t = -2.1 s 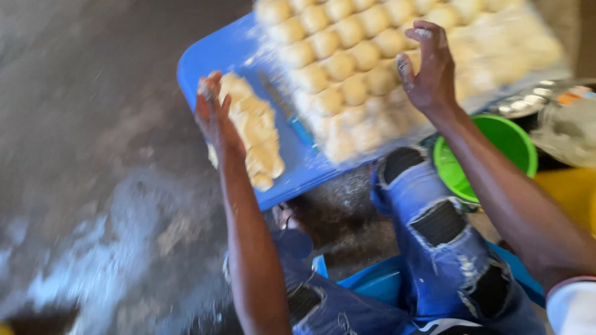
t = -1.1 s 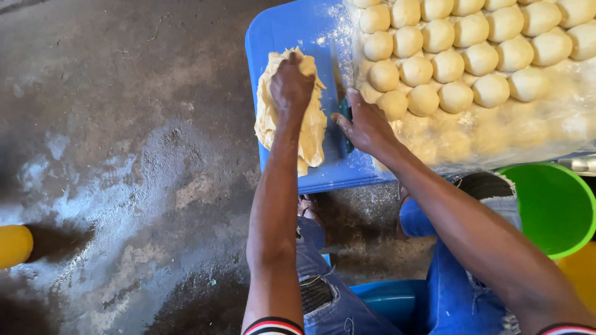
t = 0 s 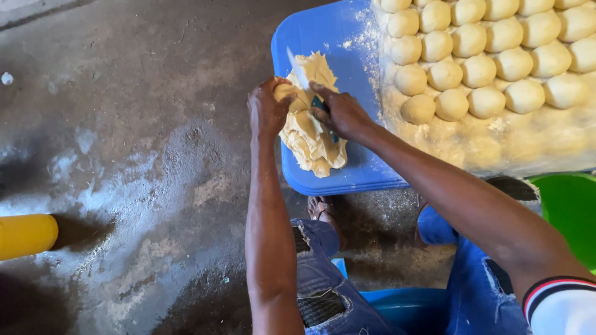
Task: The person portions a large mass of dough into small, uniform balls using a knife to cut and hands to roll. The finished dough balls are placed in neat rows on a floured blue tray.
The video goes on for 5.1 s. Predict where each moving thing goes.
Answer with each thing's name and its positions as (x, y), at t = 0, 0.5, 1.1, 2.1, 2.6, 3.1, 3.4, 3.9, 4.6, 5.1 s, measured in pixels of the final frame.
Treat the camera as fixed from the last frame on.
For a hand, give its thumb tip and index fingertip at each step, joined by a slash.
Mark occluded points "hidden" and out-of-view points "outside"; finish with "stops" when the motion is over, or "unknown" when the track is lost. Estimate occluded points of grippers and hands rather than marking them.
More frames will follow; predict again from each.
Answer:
knife with blue handle: (312, 96) (374, 22) stops
large mass of dough: (312, 116) (316, 103) stops
small dough ball: (287, 93) (312, 77) (293, 72) (322, 49) (298, 50) (297, 55) (319, 58) (317, 59) (312, 62) (318, 68)
left hand: (293, 97)/(286, 87) (307, 68)/(290, 35) (290, 69)/(281, 42) (325, 61)/(313, 35) (305, 45)/(295, 14) (303, 50)/(288, 26) (323, 57)/(312, 41) (323, 59)/(315, 45) (320, 59)/(303, 42) (328, 64)/(320, 50)
right hand: (312, 113)/(314, 87) (321, 108)/(322, 79) (309, 83)/(314, 69) (320, 58)/(329, 44) (310, 62)/(313, 50) (306, 70)/(309, 52) (319, 60)/(324, 46) (320, 62)/(325, 48) (328, 59)/(329, 50) (336, 68)/(339, 57)

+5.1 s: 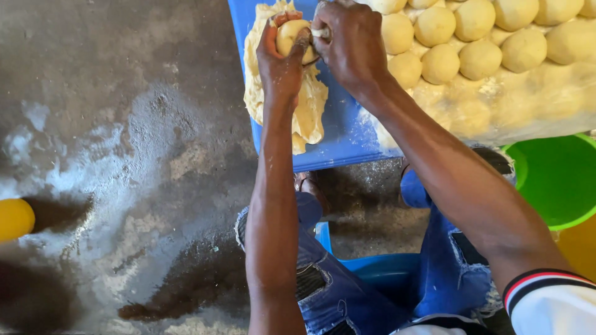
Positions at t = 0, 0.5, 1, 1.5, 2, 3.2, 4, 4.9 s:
knife with blue handle: (362, 79) (362, 79) (362, 79) (362, 79) (362, 79) (362, 79) (362, 79) (344, 37)
small dough ball: (296, 40) (258, 24) (297, 41) (318, 27) (296, 24) (306, 46) outside hidden
left hand: (308, 34)/(297, 16) (271, 25)/(253, 9) (304, 43)/(310, 12) (319, 43)/(313, 11) (298, 29)/outside (260, 19)/(285, 2) (331, 13)/(333, 8) (250, 82)/(231, 71)
right hand: (317, 39)/(319, 26) (311, 81)/(303, 52) (316, 37)/(320, 27) (328, 24)/(331, 4) (316, 37)/(323, 15) (317, 62)/(326, 30) (578, 48)/outside (348, 73)/(352, 36)

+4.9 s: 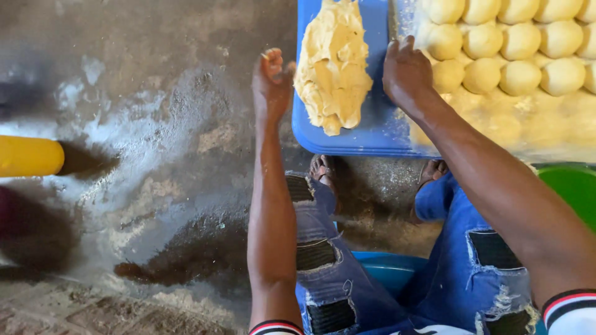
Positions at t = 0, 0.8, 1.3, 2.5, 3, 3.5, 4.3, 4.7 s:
knife with blue handle: (393, 37) (293, 77) (316, 115) (361, 79) stops
small dough ball: hidden (302, 96) (300, 115) (368, 21) (344, 11) (334, 9) (323, 1) (381, 4)
left hand: (294, 65)/(278, 52) (299, 103)/(295, 91) (307, 126)/(290, 103) (373, 29)/outside (346, 8)/outside (339, 9)/outside outside (374, 10)/outside
right hand: (387, 74)/(399, 40) (315, 99)/(306, 72) (331, 142)/(327, 113) (366, 14)/(383, 3) (353, 26)/(358, 7) (350, 21)/outside (348, 16)/outside unknown

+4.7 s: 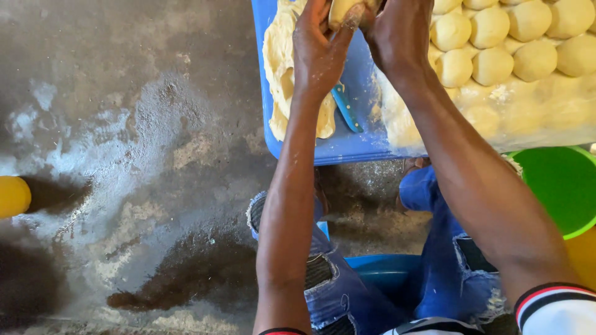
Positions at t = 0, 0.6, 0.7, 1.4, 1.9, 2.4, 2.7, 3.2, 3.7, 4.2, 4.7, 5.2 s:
small dough ball: (350, 11) (338, 22) (319, 19) (338, 21) (337, 25) (337, 26) (339, 38) (343, 38) (356, 26) (345, 44) outside outside
left hand: (344, 19)/outside (337, 26)/(322, 1) (325, 20)/outside (334, 26)/outside (336, 23)/outside (340, 28)/outside (344, 40)/(333, 14) (351, 31)/(340, 7) (356, 31)/(346, 1) (318, 24)/(337, 3) (335, 27)/(330, 15) (327, 24)/(323, 18)

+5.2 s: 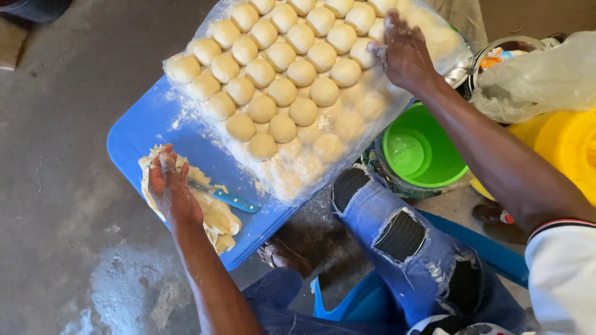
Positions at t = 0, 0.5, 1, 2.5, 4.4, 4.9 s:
knife with blue handle: (218, 194) (217, 180) (223, 227) (163, 202) stops
small dough ball: hidden hidden hidden (235, 135) (161, 188) (185, 161)
left hand: (166, 157)/(168, 148) (159, 201)/(152, 194) (227, 218)/(199, 222) (238, 146)/(226, 126) (162, 180)/(144, 158) (189, 156)/(168, 143)
right hand: (374, 40)/(389, 10) (240, 181)/(241, 158) (241, 218)/(252, 203) (236, 151)/(229, 134) (164, 204)/(167, 179) (188, 164)/(180, 151)

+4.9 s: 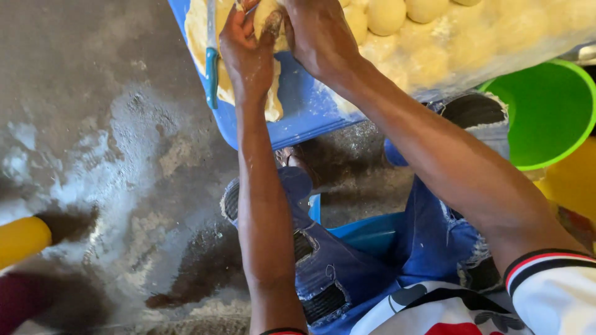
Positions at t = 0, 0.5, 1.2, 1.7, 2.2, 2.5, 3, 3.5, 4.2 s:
small dough ball: (270, 20) (297, 20) (304, 7) (280, 25) (269, 31) (276, 35) (283, 49) (250, 45) (268, 58)
left hand: (274, 17)/outside (304, 19)/(299, 4) (314, 11)/outside (285, 22)/(266, 1) (275, 34)/(255, 8) (283, 40)/(266, 13) (290, 43)/(282, 26) (264, 46)/(248, 27) (266, 50)/(262, 36)
right hand: (275, 25)/(273, 1) (294, 30)/(309, 19) (300, 17)/outside (269, 29)/(277, 9) (276, 39)/(275, 15) (281, 41)/(287, 17) (291, 51)/(295, 34) (311, 52)/(298, 33) (284, 50)/(289, 44)

